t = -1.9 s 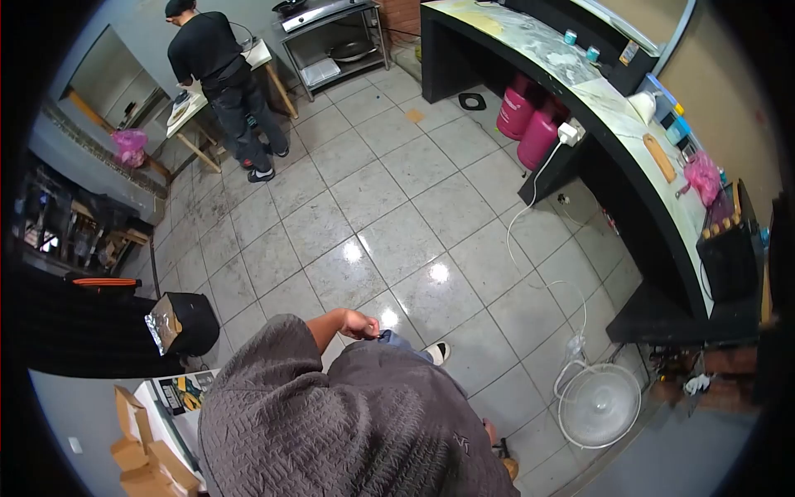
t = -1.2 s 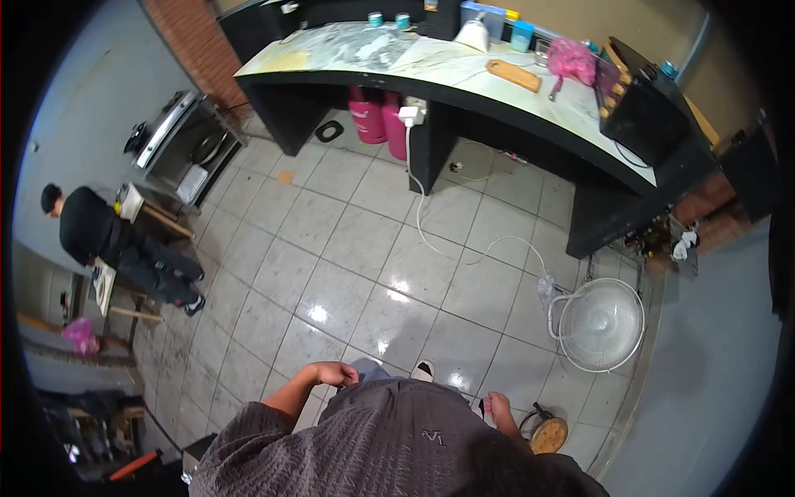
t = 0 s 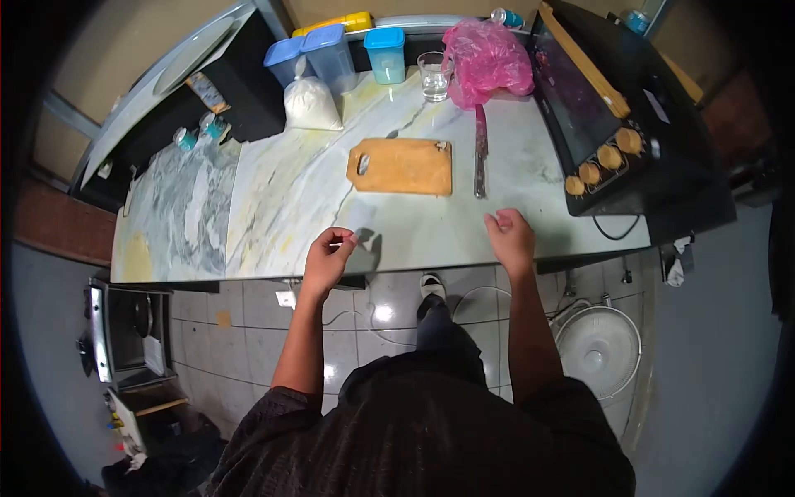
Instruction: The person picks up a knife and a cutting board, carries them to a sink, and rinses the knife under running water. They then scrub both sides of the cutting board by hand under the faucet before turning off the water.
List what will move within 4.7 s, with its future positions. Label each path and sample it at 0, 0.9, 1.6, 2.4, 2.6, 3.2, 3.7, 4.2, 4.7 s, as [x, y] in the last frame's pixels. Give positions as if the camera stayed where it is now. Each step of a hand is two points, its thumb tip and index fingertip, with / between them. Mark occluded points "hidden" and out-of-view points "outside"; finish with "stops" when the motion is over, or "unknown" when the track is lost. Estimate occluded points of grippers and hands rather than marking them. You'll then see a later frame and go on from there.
large steel kitchen knife: [481, 147] [509, 187] [422, 136] [372, 131] [373, 134] [363, 196] [428, 390] outside outside
wooden cutting board: [401, 166] [401, 165] [372, 176] [364, 196] [372, 195] [356, 262] [383, 404] outside outside
left hand: [355, 237]/[353, 236] [358, 163]/[346, 157] [342, 181]/[343, 177] [328, 214]/[331, 211] [333, 215]/[337, 213] [308, 274]/[318, 263] [331, 388]/[341, 389] outside outside
right hand: [488, 218]/[498, 217] [501, 235]/[509, 235] [434, 191]/[448, 191] [412, 170]/[417, 168] [414, 168]/[419, 164] [405, 260]/[414, 252] [422, 438]/[440, 429] outside outside

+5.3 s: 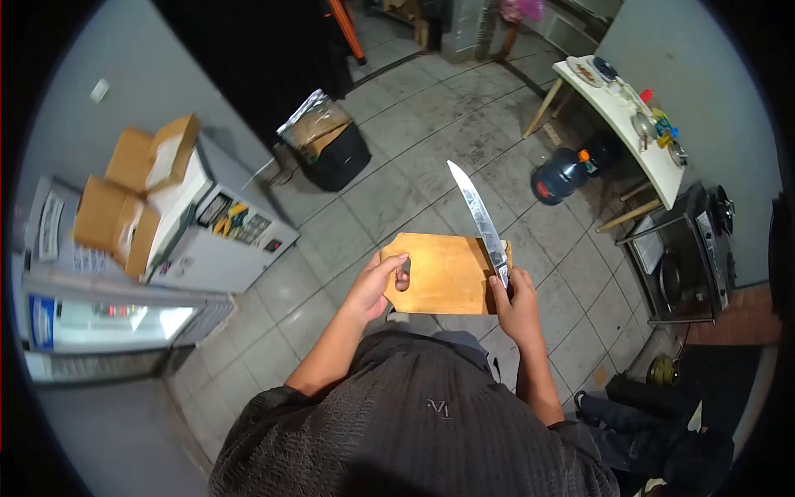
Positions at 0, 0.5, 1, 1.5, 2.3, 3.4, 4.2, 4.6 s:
large steel kitchen knife: [481, 220] [534, 106] [531, 24] [543, 9] [572, 0] outside outside outside
wooden cutting board: [443, 273] [495, 135] [503, 44] [519, 21] [556, 6] outside outside outside
left hand: [404, 256]/[404, 253] [474, 101]/[473, 104] [487, 21]/[486, 27] outside/[509, 5] outside outside outside outside
right hand: [497, 280]/[505, 277] [536, 136]/[542, 140] [531, 38]/[538, 43] [538, 15]/[543, 20] [568, 3]/[571, 7] outside outside outside

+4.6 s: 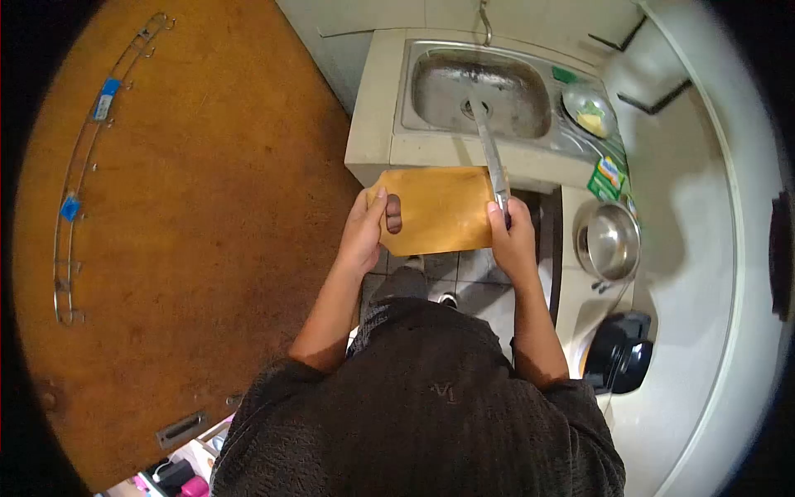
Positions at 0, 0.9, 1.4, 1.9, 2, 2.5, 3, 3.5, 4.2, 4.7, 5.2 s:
large steel kitchen knife: [492, 159] [441, 57] [446, 57] [471, 65] [477, 66] [501, 73] [502, 69] [501, 68] [488, 66] [476, 64] [481, 71]
wooden cutting board: [435, 210] [389, 90] [388, 99] [387, 107] [388, 104] [409, 67] stops
left hand: [381, 188]/[394, 190] [356, 90]/[361, 96] [355, 98]/[348, 111] [350, 104]/[337, 119] [349, 99]/[334, 111] outside outside outside outside [460, 57]/[456, 63] [474, 65]/[474, 73]
right hand: [495, 205]/[501, 207] [455, 77]/[462, 80] [461, 74]/[466, 78] [486, 82]/[493, 89] [492, 82]/[499, 90] [511, 86]/[516, 92] [515, 83]/[518, 87] [514, 81]/[518, 87] [502, 79]/[506, 84] [495, 78]/[498, 86] [495, 82]/[497, 90]

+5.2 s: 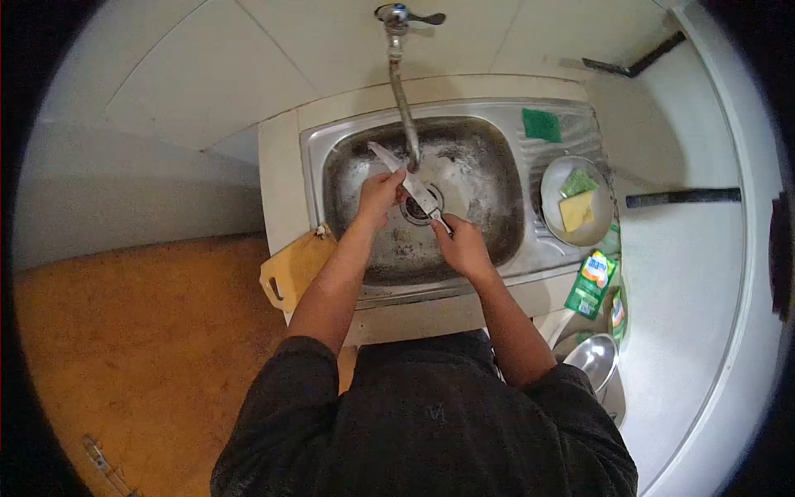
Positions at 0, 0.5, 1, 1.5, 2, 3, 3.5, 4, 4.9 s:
large steel kitchen knife: [414, 186] [428, 201] [440, 201] [418, 196] [416, 194] [410, 191] [415, 190] [420, 187] [427, 181]
yellow sponge: [576, 211] [576, 211] [576, 211] [576, 211] [576, 211] [573, 200] [586, 187] [579, 193] [563, 204]
left hand: [402, 169]/[405, 181] [419, 183]/[416, 190] [430, 176]/[428, 186] [406, 171]/[407, 175] [403, 168]/[403, 172] [396, 163]/[399, 169] [401, 163]/[408, 167] [405, 172]/[409, 168] [395, 152]/[399, 159]
right hand: [437, 223]/[442, 221] [448, 237]/[452, 236] [467, 244]/[470, 243] [579, 276]/[611, 287] [597, 283]/[610, 291] [572, 206]/[582, 197] [591, 191]/[597, 188] [535, 181]/[552, 164] [435, 202]/[441, 205]

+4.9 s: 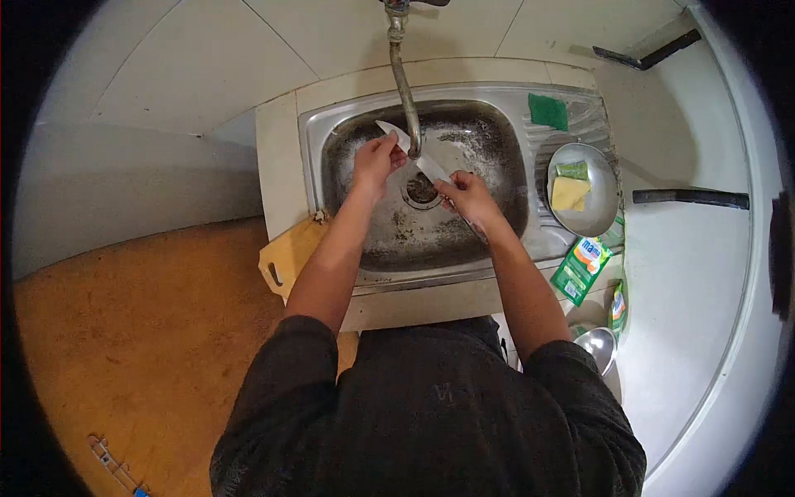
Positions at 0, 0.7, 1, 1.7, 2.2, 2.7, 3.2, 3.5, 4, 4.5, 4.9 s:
large steel kitchen knife: [429, 166] [413, 165] [407, 162] [412, 147] [401, 148] [402, 155] [406, 158] [407, 156] [407, 161] [390, 160] [373, 174]
left hand: [396, 135]/[400, 143] [378, 140]/[384, 147] [392, 149]/[395, 157] [361, 137]/[375, 153] [356, 145]/[372, 159] [411, 156]/[396, 152] [411, 162]/[387, 154] [391, 151]/[377, 149] [384, 148]/[392, 159] [370, 150]/[374, 155] [347, 159]/[350, 163]
right hand: [437, 187]/[443, 191] [420, 177]/[426, 181] [417, 171]/[424, 182] [422, 159]/[426, 161] [420, 158]/[421, 168] [419, 165]/[425, 174] [424, 166]/[427, 172] [424, 170]/[426, 169] [420, 179]/[421, 171] [409, 165]/[412, 159] [401, 146]/[401, 158]

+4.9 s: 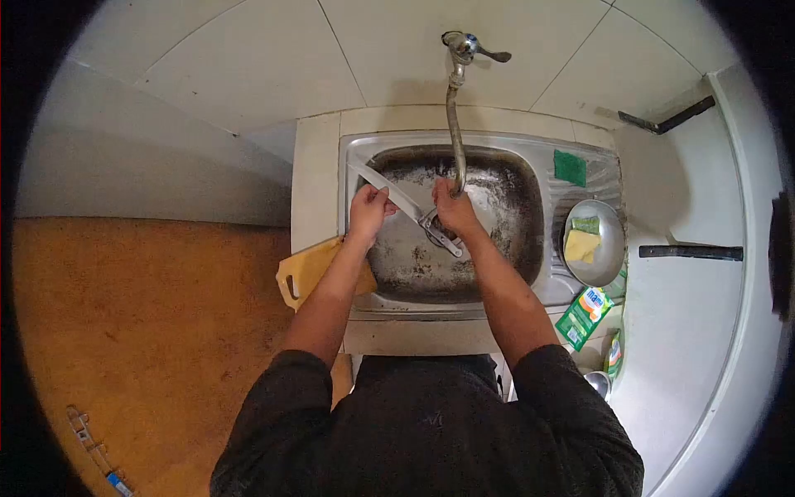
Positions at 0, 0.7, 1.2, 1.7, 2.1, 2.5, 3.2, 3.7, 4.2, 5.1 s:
large steel kitchen knife: [407, 206] [399, 207] [397, 204] [412, 198] [462, 208] [457, 215] [435, 215] [422, 217] [399, 221] [466, 261]
metal faucet lever handle: [494, 55] [494, 55] [494, 55] [494, 55] [491, 55] [486, 64] [466, 60] stops
left hand: [386, 188]/[387, 192] [374, 192]/[374, 199] [371, 187]/[370, 194] [390, 180]/[390, 186] [441, 191]/[442, 197] [436, 198]/[437, 204] [412, 200]/[415, 205] [397, 201]/[400, 205] [373, 206]/[374, 211] [399, 225]/[398, 235]
right hand: [437, 184]/[434, 195] [434, 202]/[436, 183] [436, 201]/[435, 195] [488, 153]/[492, 144] [498, 59]/[502, 48] [497, 69]/[504, 71] [461, 69]/[472, 68] [478, 160]/[470, 168] [479, 201]/[488, 190] [492, 287]/[502, 288]

